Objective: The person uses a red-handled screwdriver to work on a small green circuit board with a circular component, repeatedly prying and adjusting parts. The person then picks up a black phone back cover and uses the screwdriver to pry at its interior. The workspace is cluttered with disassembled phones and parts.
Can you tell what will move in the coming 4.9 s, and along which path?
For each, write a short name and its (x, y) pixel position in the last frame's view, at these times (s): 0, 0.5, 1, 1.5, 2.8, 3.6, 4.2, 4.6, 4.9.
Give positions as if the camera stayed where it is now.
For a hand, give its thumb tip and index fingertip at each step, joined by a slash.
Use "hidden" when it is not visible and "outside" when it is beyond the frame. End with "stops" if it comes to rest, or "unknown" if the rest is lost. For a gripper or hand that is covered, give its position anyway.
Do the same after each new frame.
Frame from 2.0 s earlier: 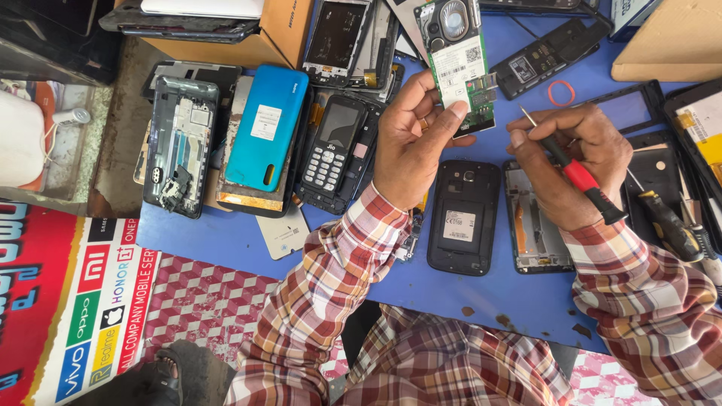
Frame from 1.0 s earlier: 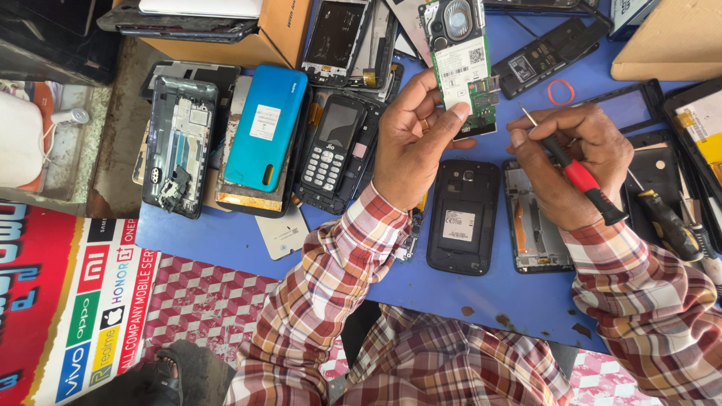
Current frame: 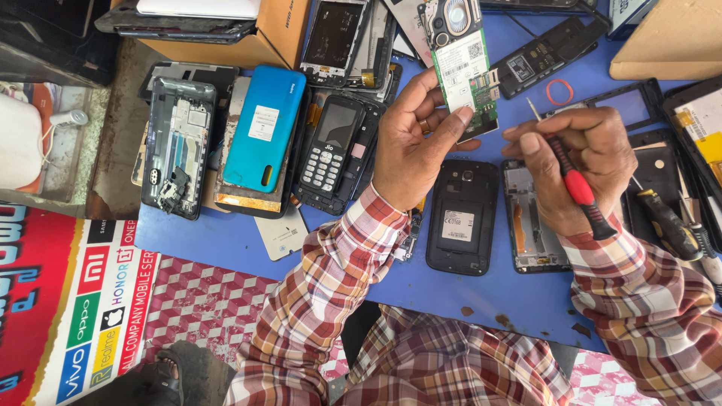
green phone circuit board with speaker: (461, 68) (461, 67) (459, 67) (473, 68) (471, 67) (462, 66) (445, 54) (441, 53) (449, 53)
red-handled screwdriver: (573, 178) (593, 179) (565, 171) (545, 170) (536, 168) (543, 170) (552, 168) (552, 165) (553, 158)
left hand: (464, 113)/(456, 63) (463, 113)/(459, 68) (462, 110)/(460, 68) (473, 118)/(472, 71) (470, 115)/(468, 70) (464, 111)/(458, 64) (451, 101)/(445, 55) (453, 102)/(443, 52) (457, 102)/(443, 46)
right hand: (530, 136)/(549, 132) (546, 144)/(535, 147) (517, 140)/(555, 127) (513, 148)/(529, 129) (505, 147)/(514, 129) (513, 142)/(522, 125) (514, 143)/(528, 136) (517, 142)/(525, 130) (518, 137)/(525, 121)

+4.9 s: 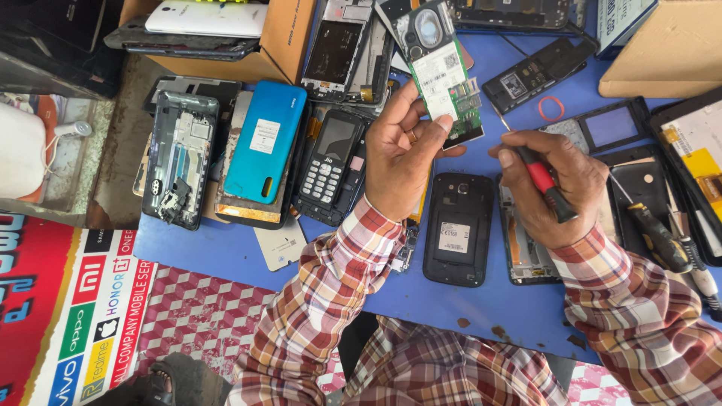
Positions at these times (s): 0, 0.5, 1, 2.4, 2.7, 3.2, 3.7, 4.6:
green phone circuit board with speaker: (439, 76) (473, 82) (498, 65) (518, 75) (516, 82) (516, 80) (519, 106) (509, 102)
red-handled screwdriver: (537, 173) (555, 153) (584, 127) (607, 120) (613, 118) (637, 137) (595, 127) (576, 132)
left hand: (447, 120)/(433, 68) (472, 127)/(460, 72) (497, 122)/(486, 58) (508, 132)/(496, 57) (503, 141)/(490, 63) (483, 135)/(470, 62) (496, 165)/(495, 96) (490, 157)/(478, 85)
right hand: (504, 152)/(510, 138) (514, 144)/(530, 121) (529, 119)/(551, 93) (560, 112)/(578, 87) (561, 107)/(580, 81) (609, 128)/(625, 97) (536, 136)/(564, 95) (519, 132)/(540, 94)

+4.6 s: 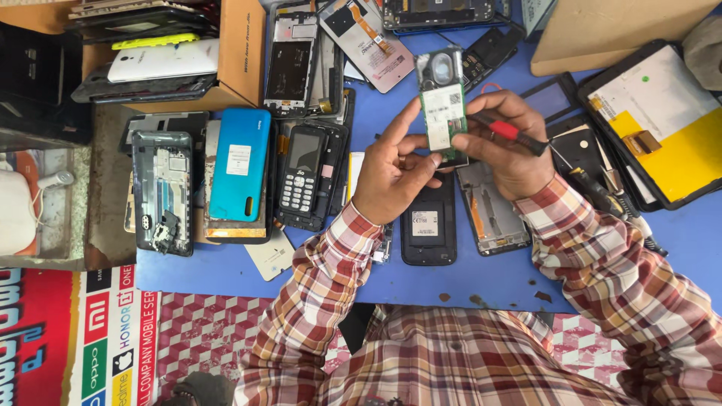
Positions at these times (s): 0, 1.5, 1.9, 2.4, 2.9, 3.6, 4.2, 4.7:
green phone circuit board with speaker: (443, 108) (447, 99) (452, 110) (438, 128) (436, 124) (432, 132) (431, 137) (437, 150)
red-handled screwdriver: (501, 129) (507, 118) (506, 117) (488, 125) (488, 127) (502, 158) (518, 150) (530, 125)
left hand: (436, 157)/(417, 94) (442, 150)/(426, 86) (446, 153)/(435, 97) (417, 123)/(417, 99) (421, 127)/(417, 102) (436, 131)/(428, 101) (434, 135)/(426, 102) (434, 140)/(436, 106)
right hand: (455, 134)/(466, 99) (473, 113)/(479, 98) (465, 114)/(469, 99) (458, 133)/(451, 121) (453, 135)/(453, 122) (475, 142)/(474, 125) (490, 139)/(489, 129) (510, 120)/(496, 126)

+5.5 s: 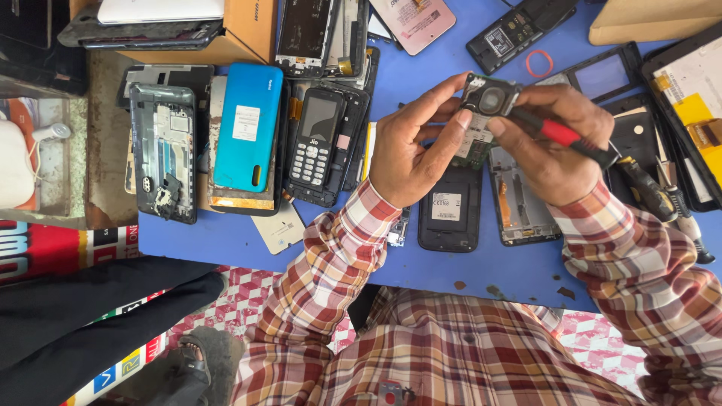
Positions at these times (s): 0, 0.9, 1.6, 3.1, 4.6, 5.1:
red-handled screwdriver: (554, 130) (551, 156) (545, 162) (576, 113) (566, 121) (567, 118)
left hand: (465, 118)/(464, 74) (475, 123)/(472, 88) (470, 125)/(475, 99) (461, 113)/(465, 87) (462, 109)/(461, 103) (464, 110)/(468, 97)
right hand: (495, 120)/(515, 107) (491, 132)/(523, 120) (491, 137)/(517, 119) (519, 106)/(529, 92) (507, 117)/(521, 101) (506, 115)/(520, 100)

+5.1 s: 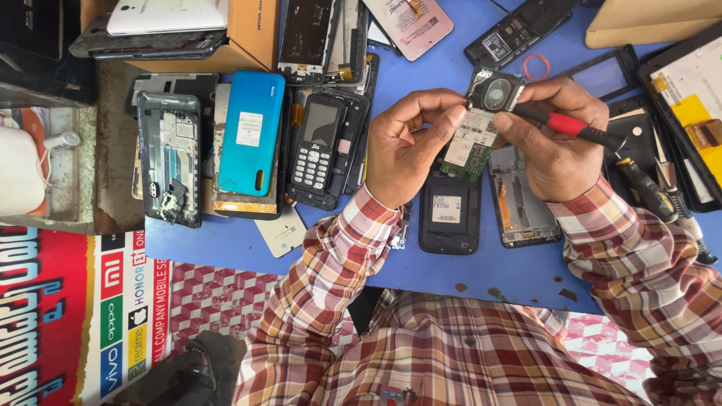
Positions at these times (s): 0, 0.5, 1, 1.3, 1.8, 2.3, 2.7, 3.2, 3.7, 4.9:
green phone circuit board with speaker: (478, 123) (477, 126) (480, 125) (482, 122) (482, 121) (476, 129) (477, 129) (472, 133) stops
red-handled screwdriver: (561, 123) (558, 125) (562, 124) (566, 123) (565, 127) (555, 134) (557, 131) (550, 136) stops
left hand: (458, 116)/(462, 104) (464, 118)/(462, 104) (460, 114)/(459, 91) (453, 116)/(456, 91) (457, 121)/(454, 97) (466, 124)/(467, 100) (461, 121)/(467, 99) (463, 120)/(459, 75) (460, 121)/(449, 88) (462, 115)/(466, 93)
right hand: (501, 121)/(513, 105) (498, 124)/(512, 106) (503, 123)/(519, 103) (505, 121)/(520, 105) (503, 122)/(521, 102) (493, 131)/(509, 112) (496, 131)/(512, 111) (492, 133)/(505, 116) (488, 135)/(499, 116) (484, 134)/(499, 117)

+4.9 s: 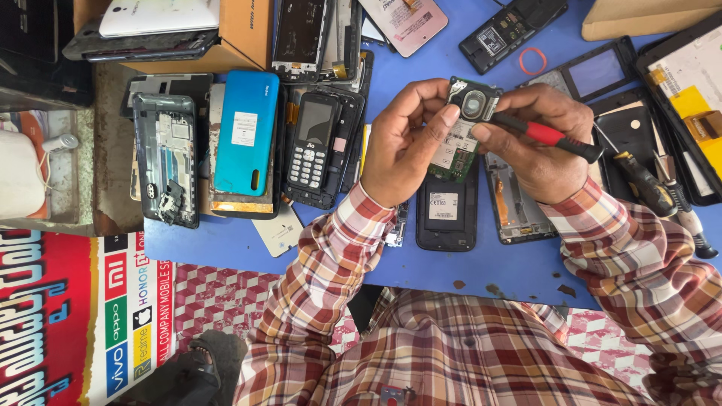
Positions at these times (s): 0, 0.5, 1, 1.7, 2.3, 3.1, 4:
green phone circuit board with speaker: (463, 130) (471, 128) (458, 132) (420, 113) (461, 129) (463, 129) (460, 134)
red-handled screwdriver: (539, 132) (554, 118) (543, 126) (541, 127) (539, 128) (537, 125) (528, 135)
left hand: (455, 112)/(459, 91) (437, 107)/(459, 87) (444, 110)/(458, 107) (394, 95)/(406, 92) (445, 109)/(455, 96) (451, 116)/(459, 96) (457, 128)/(457, 111)
right hand: (479, 131)/(493, 114) (500, 118)/(505, 99) (491, 126)/(494, 108) outside (491, 117)/(492, 102) (486, 117)/(485, 107) (479, 128)/(476, 119)

